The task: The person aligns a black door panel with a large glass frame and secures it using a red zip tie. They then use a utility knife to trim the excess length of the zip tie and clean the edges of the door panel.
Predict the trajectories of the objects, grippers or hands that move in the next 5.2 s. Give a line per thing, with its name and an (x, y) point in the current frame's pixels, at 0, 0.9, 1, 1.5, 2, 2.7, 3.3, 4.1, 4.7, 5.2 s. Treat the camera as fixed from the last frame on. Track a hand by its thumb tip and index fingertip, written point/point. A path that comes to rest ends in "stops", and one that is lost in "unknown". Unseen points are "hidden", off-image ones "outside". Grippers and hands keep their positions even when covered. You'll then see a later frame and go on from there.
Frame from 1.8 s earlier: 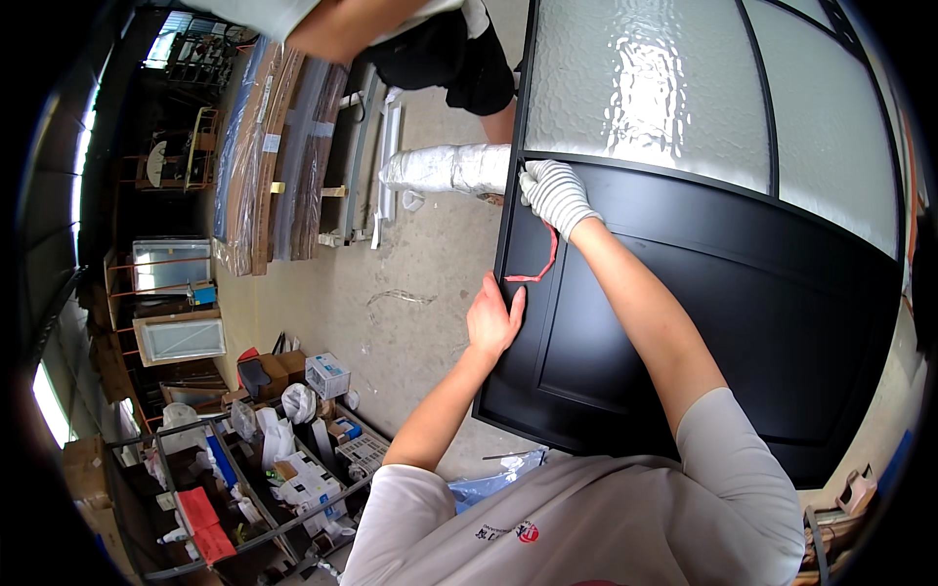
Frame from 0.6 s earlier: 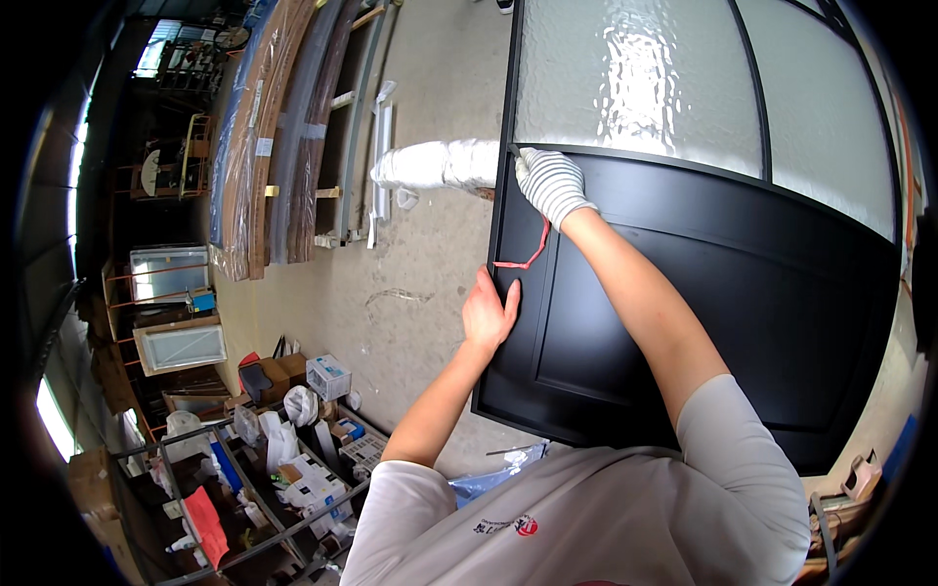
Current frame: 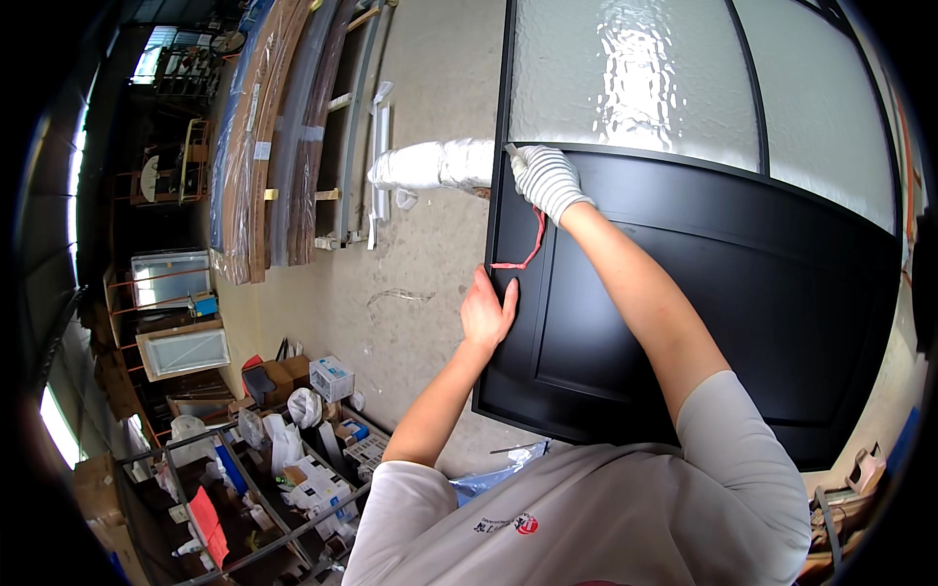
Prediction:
utility knife with red lanyard: (520, 164) (513, 169) (513, 161) (677, 216) (680, 228) stops
left hand: (514, 283)/(483, 266) (513, 283)/(483, 268) (513, 283)/(484, 266) (506, 195)/(485, 183) (499, 162)/(496, 159) (487, 149)/(487, 152) (508, 154)/(494, 149) (501, 154)/(501, 151) (504, 156)/(500, 147) (493, 158)/(497, 152)
right hand: (516, 158)/(523, 168) (508, 155)/(502, 158) (505, 152)/(499, 158) (675, 206)/(670, 211) (680, 221)/(676, 227) stops

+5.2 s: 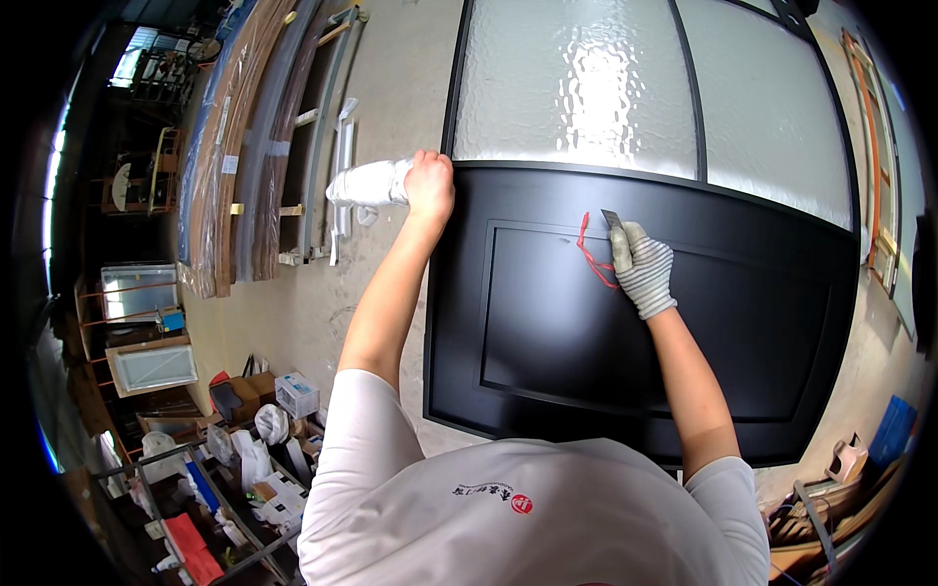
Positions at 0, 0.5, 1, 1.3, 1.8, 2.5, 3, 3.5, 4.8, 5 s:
utility knife with red lanyard: (617, 234) (617, 234) (607, 234) (609, 233) (610, 231) (624, 220) (473, 190) (470, 183) stops
left hand: (439, 177)/(443, 171) (432, 162)/(423, 160) (444, 179)/(442, 178) (444, 172)/(444, 173) (447, 169)/(449, 172) (439, 203)/(430, 207) (453, 221)/(444, 232) stops
right hand: (616, 230)/(619, 234) (616, 230)/(619, 233) (608, 234)/(611, 239) (607, 230)/(612, 234) (608, 228)/(613, 233) (618, 217)/(614, 226) (467, 176)/(459, 184) (465, 170)/(458, 177) stops

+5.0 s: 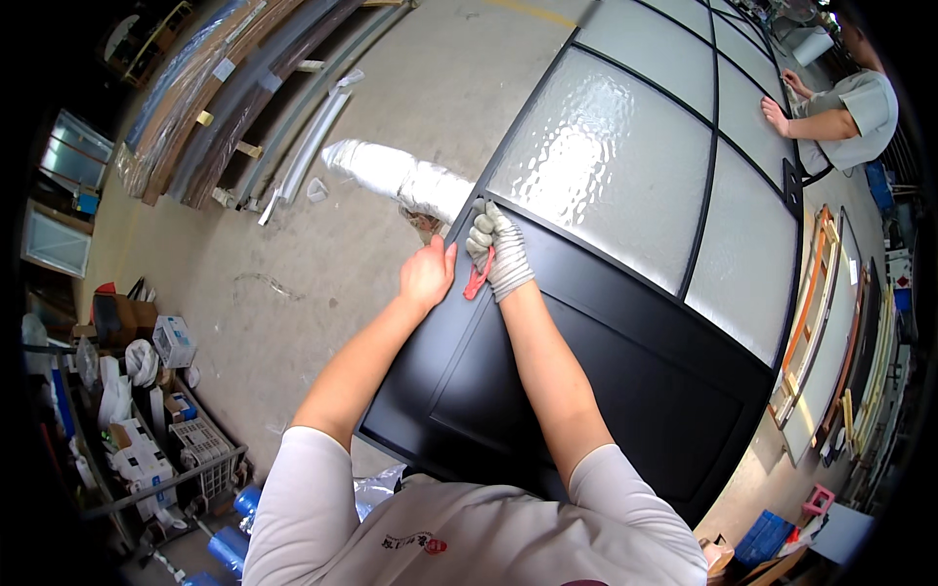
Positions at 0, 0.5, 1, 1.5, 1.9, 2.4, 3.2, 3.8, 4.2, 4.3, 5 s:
utility knife with red lanyard: (485, 215) (502, 202) (485, 208) (490, 203) (520, 213) (494, 212) (494, 213) (490, 215) (484, 221) (491, 219) (487, 230)
left hand: (454, 248)/(437, 253) (460, 247)/(444, 253) (460, 249)/(446, 248) (459, 247)/(444, 251) (459, 246)/(444, 251) (460, 246)/(444, 252) (461, 245)/(445, 252) (459, 246)/(444, 252) (460, 243)/(447, 248) (462, 243)/(449, 248) (477, 260)/(460, 254)
right hand: (490, 203)/(478, 207) (497, 210)/(502, 189) (493, 204)/(495, 200) (499, 197)/(500, 191) (511, 203)/(505, 207) (490, 206)/(500, 214) (490, 209)/(498, 216) (488, 214)/(495, 221) (486, 218)/(495, 210) (488, 219)/(498, 214) (496, 234)/(500, 233)

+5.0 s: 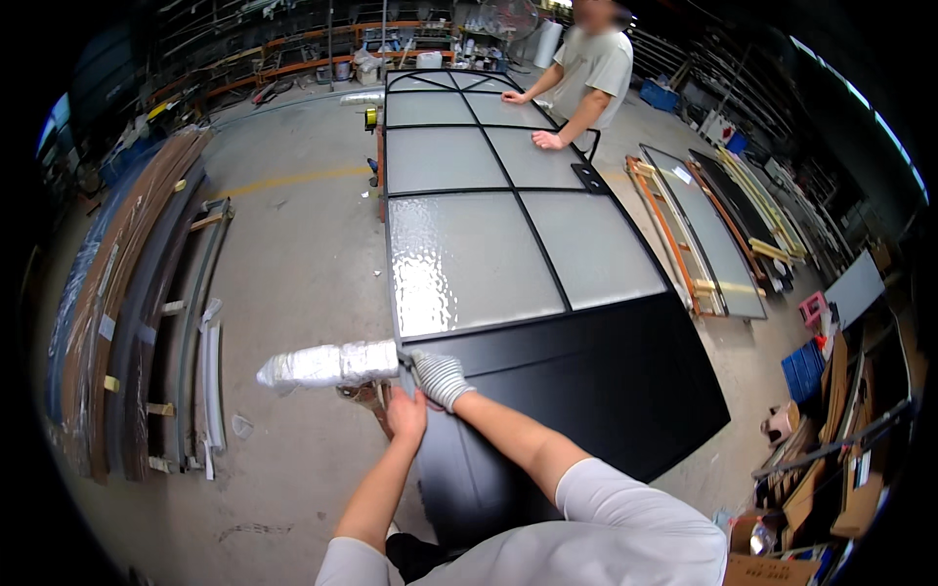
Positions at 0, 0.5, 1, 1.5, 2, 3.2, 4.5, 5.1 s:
utility knife with red lanyard: (412, 365) (437, 404) (424, 411) (432, 420) (418, 386) (408, 374) (410, 364) (411, 375)
left hand: (420, 390)/(404, 396) (359, 501)/(351, 496) (324, 464)/(326, 471) (362, 305)/(350, 300) (402, 255)/(375, 252) (399, 258)/(372, 252) (402, 261)/(376, 254) (405, 265)/(379, 256)
right hand: (420, 362)/(421, 362) (435, 405)/(437, 397) (421, 415)/(427, 406) (430, 418)/(434, 413) (416, 384)/(418, 386) (407, 370)/(410, 373) (402, 362)/(403, 365) (399, 371)/(406, 370)

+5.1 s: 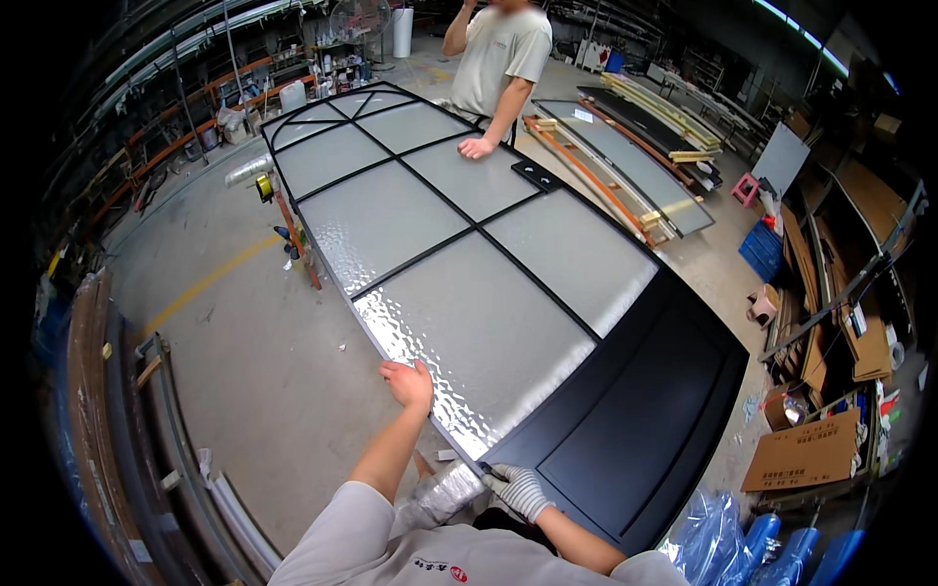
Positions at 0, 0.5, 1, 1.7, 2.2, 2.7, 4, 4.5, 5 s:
right hand: (485, 480)/(487, 472) (486, 479)/(489, 469) (478, 480)/(486, 468) (503, 478)/(503, 471) (502, 472)/(501, 470) (502, 470)/(500, 469) (499, 474)/(497, 472) stops

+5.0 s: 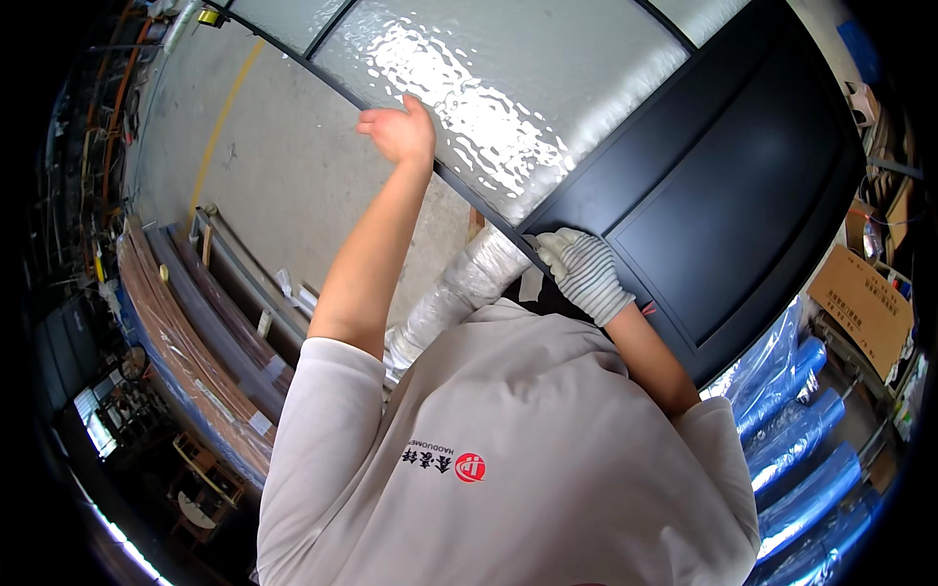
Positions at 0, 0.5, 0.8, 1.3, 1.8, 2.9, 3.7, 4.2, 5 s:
utility knife with red lanyard: (541, 245) (545, 242) (548, 242) (528, 259) (562, 201) (520, 215) (518, 223) (523, 221) (525, 215)
left hand: (409, 99)/(371, 119) (410, 99)/(374, 117) (415, 100)/(379, 116) (423, 96)/(389, 112) (382, 82)/(367, 106) stops
right hand: (544, 252)/(541, 243) (549, 248)/(546, 244) (546, 246)/(548, 242) (527, 261)/(526, 252) (564, 200)/(565, 195) (523, 210)/(529, 205) (523, 220)/(532, 215) (528, 213)/(540, 206) (528, 211)/(523, 210)

